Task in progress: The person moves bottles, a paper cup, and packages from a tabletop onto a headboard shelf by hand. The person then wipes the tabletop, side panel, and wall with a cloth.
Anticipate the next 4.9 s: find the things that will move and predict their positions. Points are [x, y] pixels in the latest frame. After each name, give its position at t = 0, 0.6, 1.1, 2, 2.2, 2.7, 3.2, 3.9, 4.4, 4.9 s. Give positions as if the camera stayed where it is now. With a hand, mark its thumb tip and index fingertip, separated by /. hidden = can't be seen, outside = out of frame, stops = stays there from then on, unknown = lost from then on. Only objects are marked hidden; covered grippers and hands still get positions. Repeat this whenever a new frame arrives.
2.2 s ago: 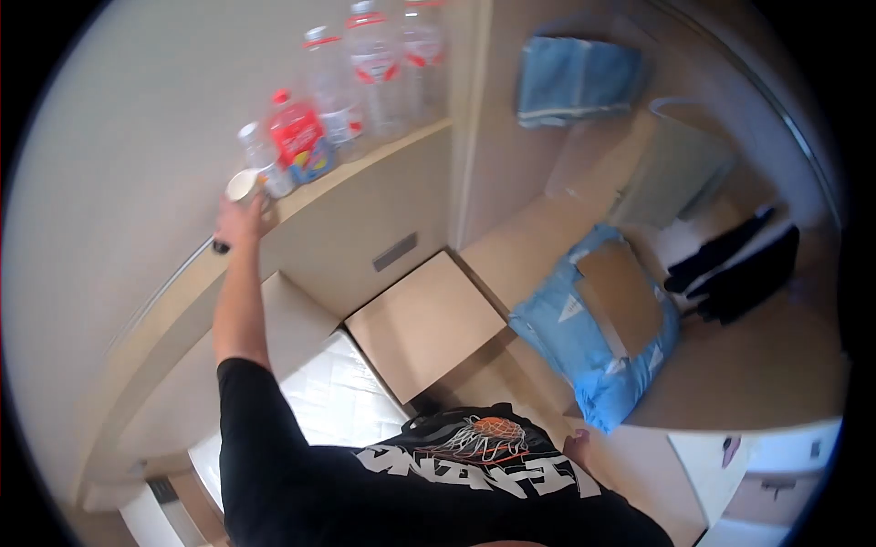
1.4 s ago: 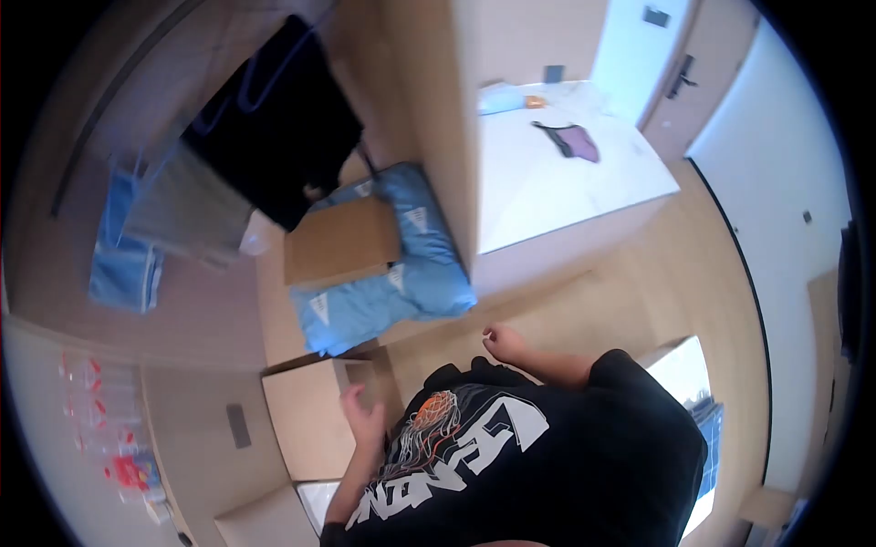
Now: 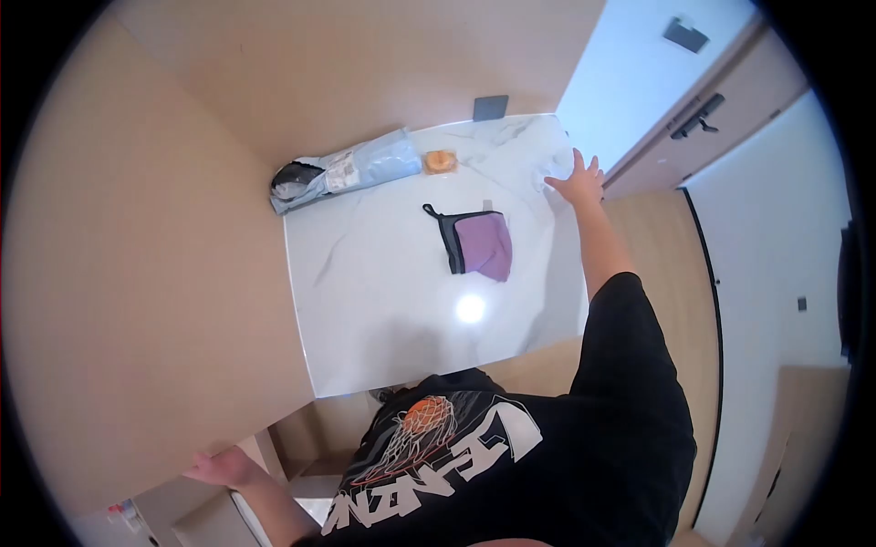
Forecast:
gray plastic mailer package: [345, 171] [345, 171] [345, 171] [338, 176] [367, 221] [353, 285] [292, 464] [198, 536] [220, 546] outside
small wrapped pastry: [439, 161] [431, 159] [442, 138] [435, 138] [435, 138] [431, 140] [339, 382] outside outside outside
crumpled white tissue: [556, 167] [433, 138] [432, 135] [429, 207] [427, 238] hidden hidden outside [192, 525] [175, 490]
left hand: [189, 450]/[161, 435] [188, 460]/[162, 434] [194, 482]/[173, 450] [202, 456]/[188, 454] [376, 350]/[328, 336] [359, 373]/[339, 356] [311, 504]/[296, 500] outside/[212, 540] [221, 544]/[221, 544] outside
right hand: [551, 183]/[572, 156] [440, 152]/[437, 143] [450, 141]/[442, 133] [383, 201]/[384, 197] [407, 250]/[401, 257] [430, 156]/[432, 135] [366, 370]/[328, 348] [228, 544]/[204, 534] [211, 514]/[192, 503] [189, 481]/[183, 474]

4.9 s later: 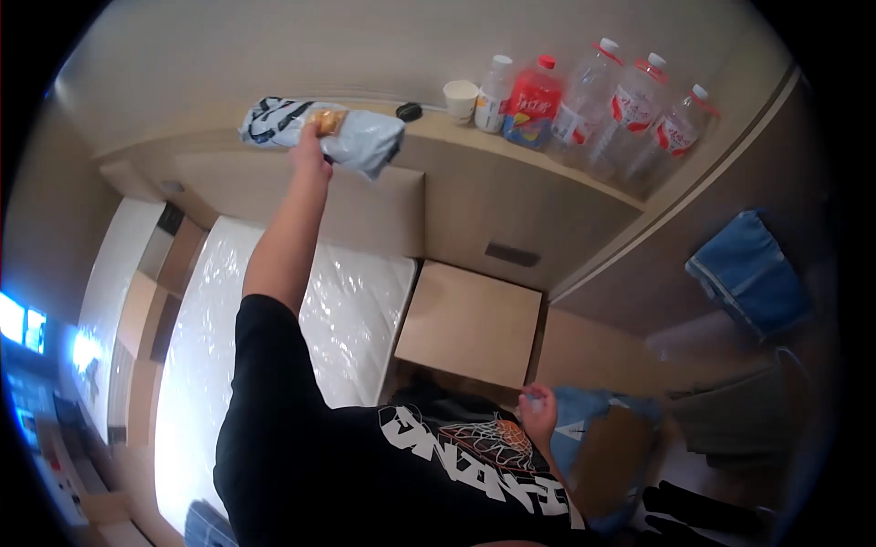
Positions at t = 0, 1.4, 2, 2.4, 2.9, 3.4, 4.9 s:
gray plastic mailer package: [323, 134] [332, 103] stops
small wrapped pastry: [326, 120] [335, 88] [335, 88] [335, 88] [335, 88] [335, 88] hidden
crumpled white tissue: [532, 401] [432, 84] [434, 82] [438, 84] [438, 76] hidden hidden
left hand: [313, 124]/[313, 130] [411, 217]/[409, 233] [397, 230]/[397, 244] [393, 252]/[391, 267] [432, 295]/[424, 305] [510, 467]/[506, 456] outside
right hand: [520, 399]/[531, 388] [440, 96]/[444, 87] [436, 88]/[441, 80] [433, 95]/[449, 91] [426, 168]/[431, 142] [515, 504]/[515, 503] outside

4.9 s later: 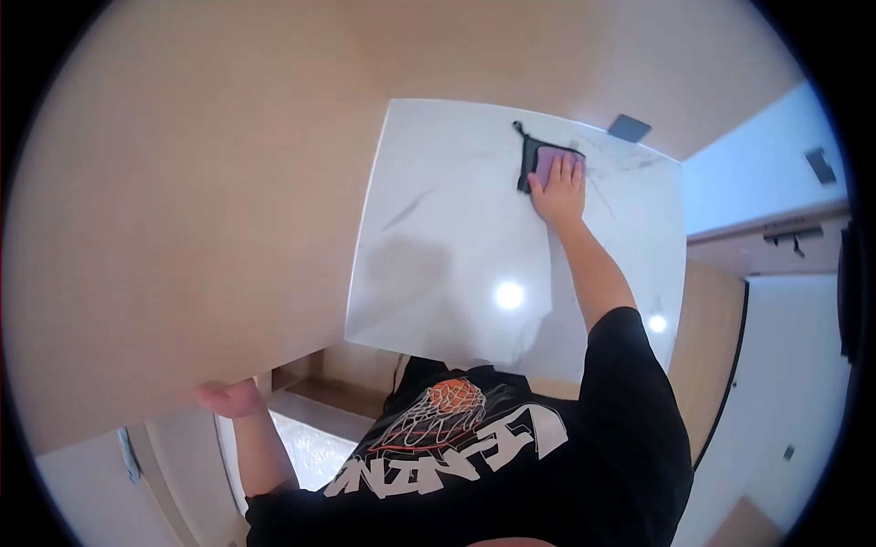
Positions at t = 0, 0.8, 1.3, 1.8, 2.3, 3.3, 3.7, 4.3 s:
purple and black cloth: [547, 164] [430, 101] [381, 96] [332, 275] [361, 146] [402, 98] [593, 120] [667, 157]
left hand: [215, 403]/[206, 368] [181, 387]/[165, 340] [182, 387]/[172, 334] [182, 378]/[172, 329] [186, 369]/[179, 327] [172, 386]/[158, 336] [170, 366]/[173, 308] [179, 347]/[180, 295]
right hand: [541, 179]/[564, 158] [431, 113]/[457, 103] [387, 113]/[391, 98] [362, 301]/[350, 296] [380, 151]/[373, 148] [425, 114]/[421, 104] [594, 141]/[598, 138] [650, 168]/[651, 155]

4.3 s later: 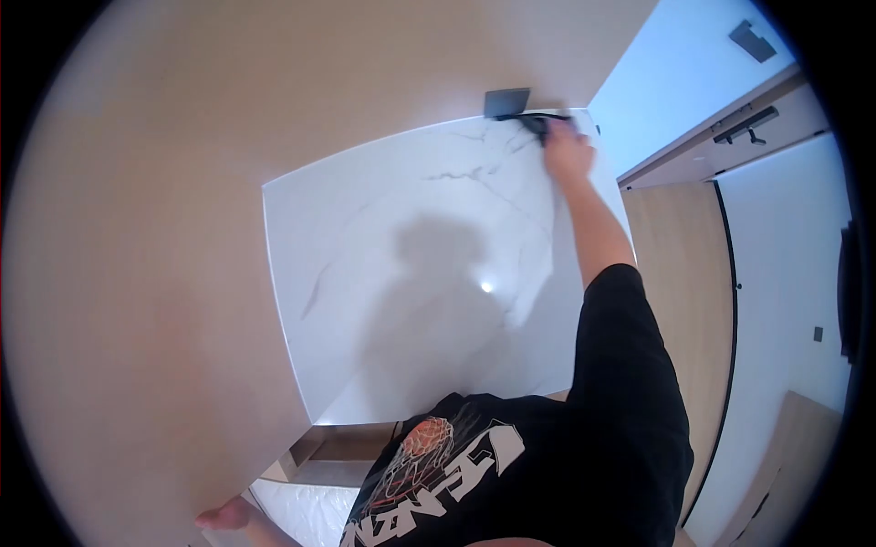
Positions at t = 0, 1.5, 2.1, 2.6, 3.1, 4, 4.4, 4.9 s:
purple and black cloth: [550, 129] [548, 147] [574, 175] [588, 337] [591, 153] [582, 201] [587, 371] [556, 173]
left hand: [195, 519]/[174, 482] [198, 491]/[189, 483] [196, 477]/[181, 484] [193, 476]/[181, 480] [185, 481]/[176, 487] [181, 472]/[172, 483] stops
right hand: [541, 139]/[538, 122] [554, 161]/[543, 146] [581, 194]/[569, 172] [606, 346]/[595, 328] [593, 166]/[589, 148] [582, 221]/[581, 193] [593, 386]/[582, 367] [544, 195]/[545, 168]

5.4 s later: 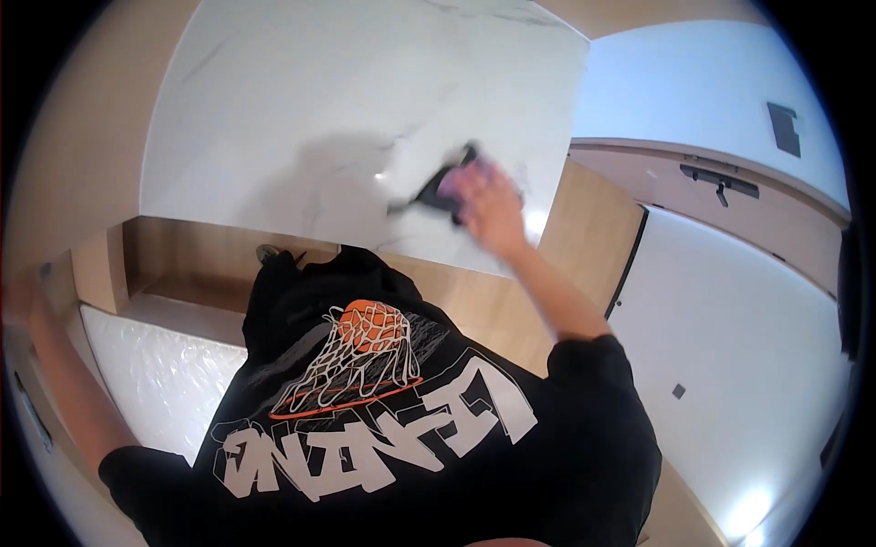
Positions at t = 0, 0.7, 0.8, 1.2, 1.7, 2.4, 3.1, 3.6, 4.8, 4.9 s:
purple and black cloth: [458, 186] [406, 211] [430, 126] [357, 171] [454, 23] [474, 46] [411, 6] [309, 85] [193, 191] [191, 178]
right hand: [470, 206]/[460, 173] [417, 224]/[394, 198] [432, 152]/[424, 123] [374, 192]/[354, 171] [439, 45]/[443, 23] [462, 67]/[468, 43] [401, 25]/[408, 2] [325, 94]/[311, 80] [207, 197]/[181, 187] [202, 191]/[180, 179]

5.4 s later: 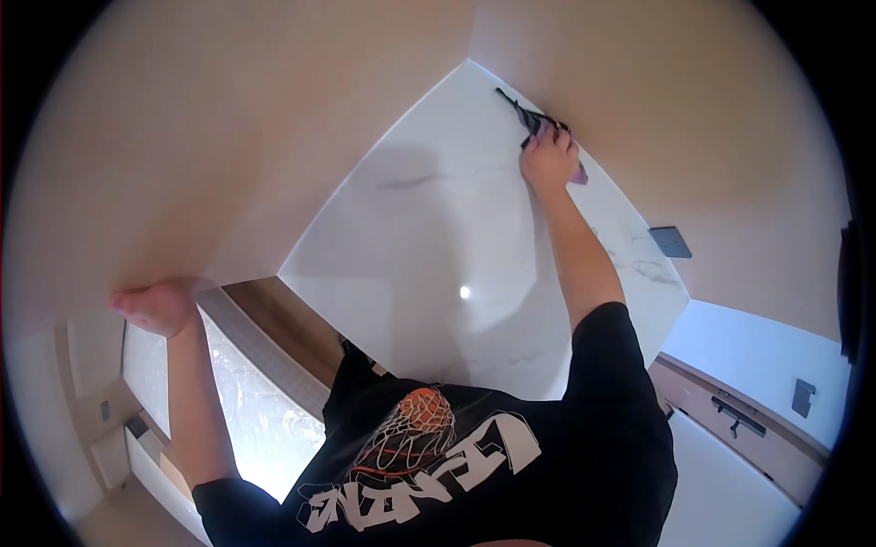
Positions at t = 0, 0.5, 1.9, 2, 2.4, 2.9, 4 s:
purple and black cloth: [549, 139] [338, 247] [443, 130] [356, 199] [355, 214] [350, 254] [403, 193]
left hand: [110, 306]/[131, 247] [108, 308]/[122, 247] [115, 298]/[136, 260] [117, 296]/[140, 261] [117, 299]/[134, 247] [113, 297]/[140, 276] [126, 294]/[136, 260]
right hand: [533, 137]/[553, 123] [341, 270]/[334, 256] [425, 149]/[427, 127] [357, 228]/[353, 208] [370, 223]/[351, 217] [361, 271]/[349, 251] [415, 182]/[397, 168]

